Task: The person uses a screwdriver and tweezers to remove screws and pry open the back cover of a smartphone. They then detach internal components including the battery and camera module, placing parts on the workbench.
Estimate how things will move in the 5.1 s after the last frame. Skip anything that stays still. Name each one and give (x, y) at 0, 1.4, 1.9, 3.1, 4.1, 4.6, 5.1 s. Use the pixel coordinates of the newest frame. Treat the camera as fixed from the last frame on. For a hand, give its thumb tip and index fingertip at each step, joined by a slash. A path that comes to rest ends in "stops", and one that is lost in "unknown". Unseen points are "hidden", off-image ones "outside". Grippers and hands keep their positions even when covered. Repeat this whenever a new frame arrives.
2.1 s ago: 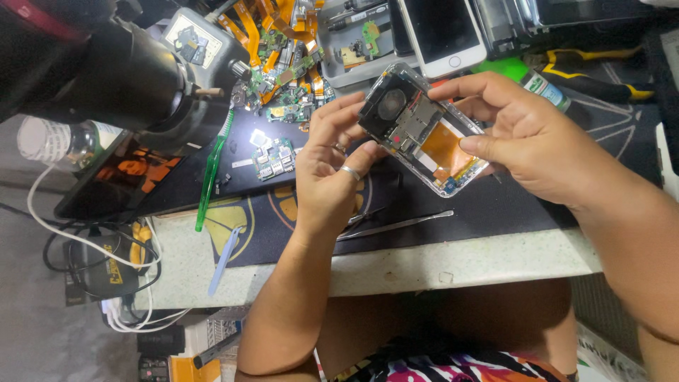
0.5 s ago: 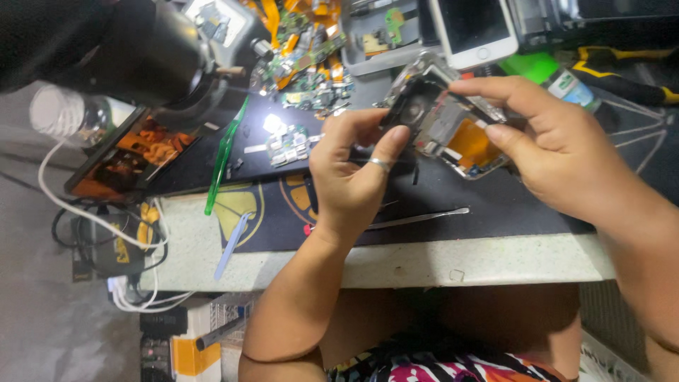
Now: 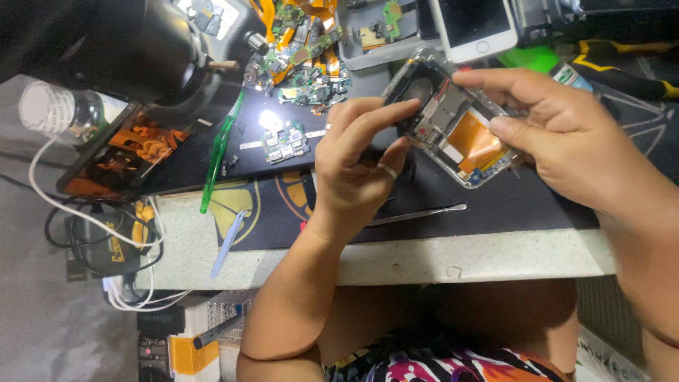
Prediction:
smartphone body with screen and orange flex cable: (453, 123) (453, 121) (450, 120) (445, 124) (454, 161) (450, 144) (446, 145)
phone motherboard with black speaker: (431, 106) (419, 123) (414, 122) (421, 145) (418, 152) (425, 150) (424, 154)
left hand: (405, 147)/(407, 106) (402, 134)/(387, 109) (397, 136)/(384, 114) (408, 161)/(395, 152) (379, 149)/(390, 104) (389, 152)/(396, 111) (390, 136)/(391, 111)
right hand: (491, 127)/(461, 83) (488, 128)/(452, 91) (508, 136)/(448, 107) (490, 141)/(474, 136) (467, 159)/(440, 122) (436, 202)/(442, 122) (438, 203)/(442, 127)

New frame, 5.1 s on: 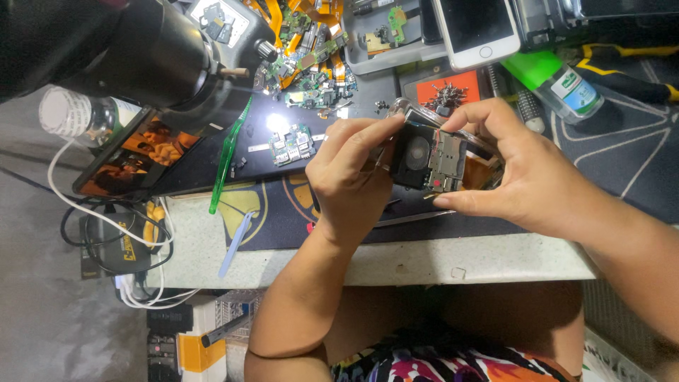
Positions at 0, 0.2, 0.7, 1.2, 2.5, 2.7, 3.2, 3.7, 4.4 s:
smartphone body with screen and orange flex cable: (451, 149) (450, 150) (444, 153) (425, 162) (425, 143) (426, 146) (429, 142) (433, 146) (444, 126)
phone motherboard with black speaker: (429, 157) (431, 158) (432, 160) (449, 144) (457, 132) (456, 133) (460, 124) (461, 110) (481, 93)
left hand: (395, 139)/(396, 115) (396, 138)/(396, 117) (390, 151)/(400, 122) (384, 127)/(374, 99) (403, 125)/(389, 102) (402, 128)/(394, 113) (405, 127)/(397, 115) (395, 123)/(392, 112) (375, 118)/(367, 125)
right hand: (442, 205)/(446, 130) (442, 205)/(450, 128) (445, 206)/(447, 133) (462, 187)/(455, 124) (469, 181)/(468, 107) (463, 185)/(467, 108) (468, 178)/(468, 104) (479, 152)/(467, 103) (497, 139)/(492, 91)

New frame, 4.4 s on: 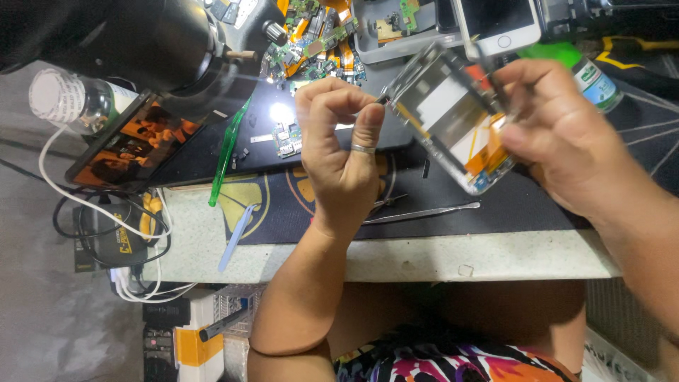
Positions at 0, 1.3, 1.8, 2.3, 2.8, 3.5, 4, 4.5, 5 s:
smartphone body with screen and orange flex cable: (452, 119) (456, 111) (440, 129) (439, 143) (454, 124) (458, 111) (481, 80) (495, 56) (495, 57)
phone motherboard with black speaker: (492, 85) (453, 126) (426, 112) (431, 127) (447, 140) (462, 143) (468, 150) (461, 141) (461, 141)
left hand: (382, 108)/(373, 116) (414, 133)/(413, 130) (378, 114)/(387, 108) (385, 124)/(391, 117) (403, 145)/(404, 133) (421, 157)/(421, 138) (445, 175)/(426, 157) (445, 160)/(413, 133) (445, 161)/(410, 132)
right hand: (508, 133)/(503, 82) (451, 180)/(486, 94) (465, 161)/(451, 117) (464, 182)/(443, 146) (468, 157)/(458, 137) (487, 143)/(463, 124) (496, 124)/(483, 96) (502, 111)/(493, 77) (502, 109)/(494, 79)

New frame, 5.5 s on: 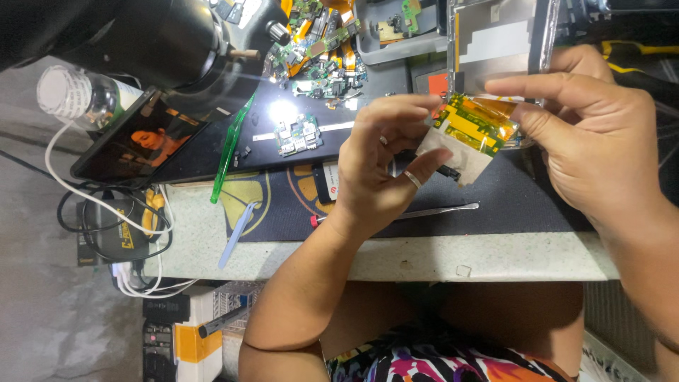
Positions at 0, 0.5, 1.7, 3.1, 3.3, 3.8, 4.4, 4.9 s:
smartphone body with screen and orange flex cable: (499, 62) (495, 63) (478, 88) (461, 143) (463, 141) (458, 135) stops
phone motherboard with black speaker: (465, 138) (477, 142) (471, 139) (437, 121) (436, 123) (440, 143) (436, 143) (444, 143)
left hand: (445, 156)/(421, 117) (449, 164)/(424, 115) (438, 154)/(432, 137) (429, 134)/(417, 87) (430, 136)/(421, 103) (432, 153)/(428, 124) (431, 158)/(423, 129) (436, 154)/(426, 131)
right hand: (510, 114)/(499, 88) (517, 116)/(495, 94) (510, 134)/(484, 114) (470, 155)/(459, 138) (468, 154)/(458, 142) (484, 161)/(462, 155) (472, 184)/(462, 156) (467, 176)/(464, 146)

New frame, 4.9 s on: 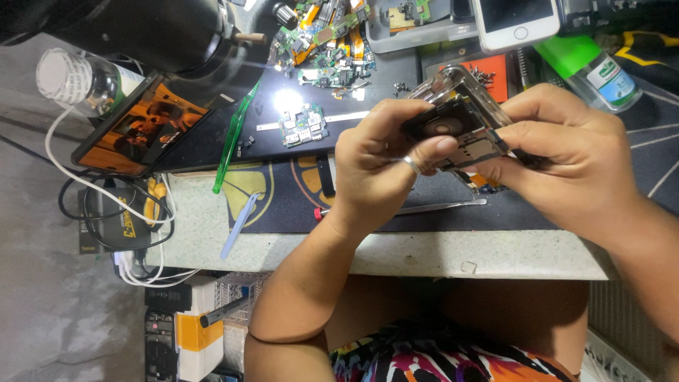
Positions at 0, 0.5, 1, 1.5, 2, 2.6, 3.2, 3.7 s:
smartphone body with screen and orange flex cable: (469, 123) (474, 100) (473, 99) (477, 100) (512, 81) (495, 79) (488, 92) (543, 65)
phone motherboard with black speaker: (454, 134) (465, 137) (453, 128) (446, 141) (420, 113) (420, 121) (451, 145) (399, 99)
left hand: (446, 145)/(435, 121) (449, 149)/(440, 118) (442, 135)/(434, 107) (442, 144)/(440, 110) (415, 120)/(406, 91) (422, 124)/(413, 101) (445, 151)/(443, 124) (389, 106)/(380, 80)
right hand: (477, 169)/(475, 137) (480, 157)/(484, 131) (490, 148)/(487, 128) (507, 151)/(501, 135) (516, 106)/(523, 73) (530, 85)/(532, 21) (537, 95)/(502, 46) (603, 53)/(494, 65)

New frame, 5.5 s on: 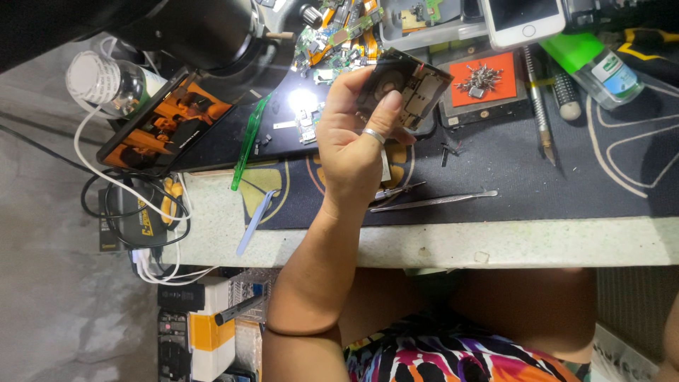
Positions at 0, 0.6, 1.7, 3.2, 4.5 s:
phone motherboard with black speaker: (403, 90) (428, 108) (455, 110) (461, 119) (461, 121)
left hand: (394, 99)/(386, 76) (427, 113)/(405, 68) (422, 111)/(414, 70) (420, 114)/(426, 89) (421, 115)/(428, 92)

